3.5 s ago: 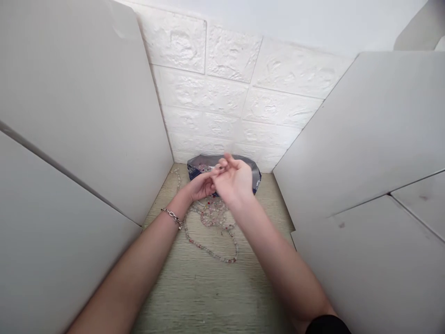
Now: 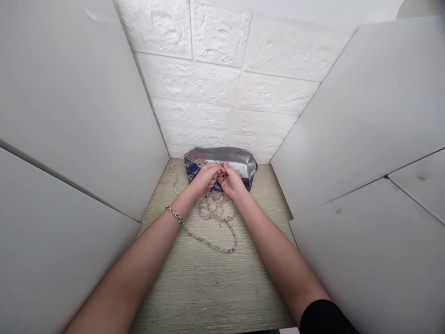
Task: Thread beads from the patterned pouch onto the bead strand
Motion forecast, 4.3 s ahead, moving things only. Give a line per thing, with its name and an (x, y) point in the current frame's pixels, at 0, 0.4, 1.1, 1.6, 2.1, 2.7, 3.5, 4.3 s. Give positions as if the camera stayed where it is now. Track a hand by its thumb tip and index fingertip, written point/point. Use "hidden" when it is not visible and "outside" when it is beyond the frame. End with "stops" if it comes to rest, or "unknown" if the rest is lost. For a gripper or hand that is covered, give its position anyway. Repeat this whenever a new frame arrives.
left hand: (222, 168)/(223, 172) (222, 168)/(221, 172) (223, 170)/(221, 173) (217, 164)/(218, 168) (215, 164)/(214, 167) (210, 175)/(204, 177) (216, 165)/(214, 171) (218, 166)/(216, 171)
right hand: (224, 162)/(222, 164) (223, 163)/(222, 164) (223, 163)/(221, 164) (235, 158)/(231, 163) (229, 154)/(225, 156) (203, 168)/(206, 170) (219, 161)/(216, 162) (219, 162)/(216, 162)

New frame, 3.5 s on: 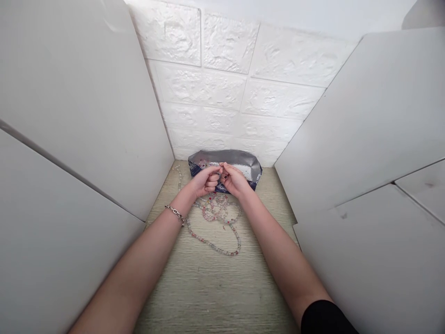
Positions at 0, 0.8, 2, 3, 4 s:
right hand: (224, 163)/(221, 165) (224, 164)/(221, 165) (224, 165)/(222, 173) (281, 122)/(260, 129) (227, 155)/(222, 166)

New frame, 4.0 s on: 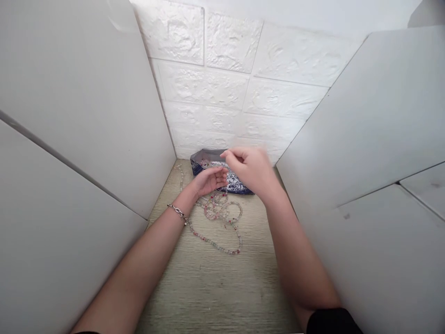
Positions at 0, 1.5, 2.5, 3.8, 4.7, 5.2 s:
left hand: (221, 169)/(227, 171) (227, 170)/(227, 172) (230, 172)/(226, 174) (226, 169)/(227, 172) (223, 164)/(228, 168) (222, 166)/(226, 172)
right hand: (230, 154)/(225, 165) (231, 162)/(231, 170) (230, 163)/(227, 167) (227, 165)/(223, 167) (227, 161)/(225, 167) (298, 122)/(280, 138)

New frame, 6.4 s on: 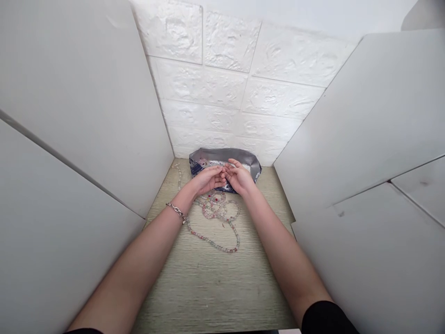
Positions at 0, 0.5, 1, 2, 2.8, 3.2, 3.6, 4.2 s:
right hand: (228, 169)/(230, 161) (233, 166)/(229, 163) (233, 163)/(233, 165) (229, 161)/(224, 165) (225, 161)/(222, 167) (229, 156)/(227, 162) (289, 124)/(273, 131) (319, 116)/(294, 126)

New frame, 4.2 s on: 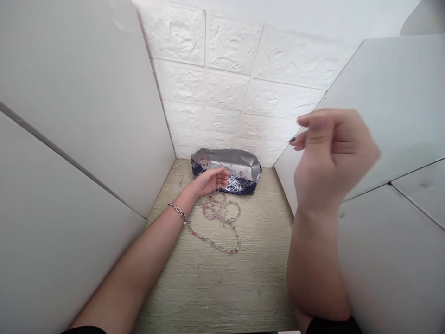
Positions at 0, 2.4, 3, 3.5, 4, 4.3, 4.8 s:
left hand: (224, 169)/(228, 175) (222, 187)/(224, 190) (223, 186)/(223, 191) (224, 184)/(224, 189) (224, 182)/(225, 186) (224, 180)/(225, 184) (219, 168)/(220, 171)
right hand: (320, 119)/(295, 128) (244, 150)/(232, 160) (208, 165)/(210, 164) (205, 166)/(211, 169) (237, 145)/(229, 156) (245, 151)/(240, 154) (240, 159)/(243, 154)

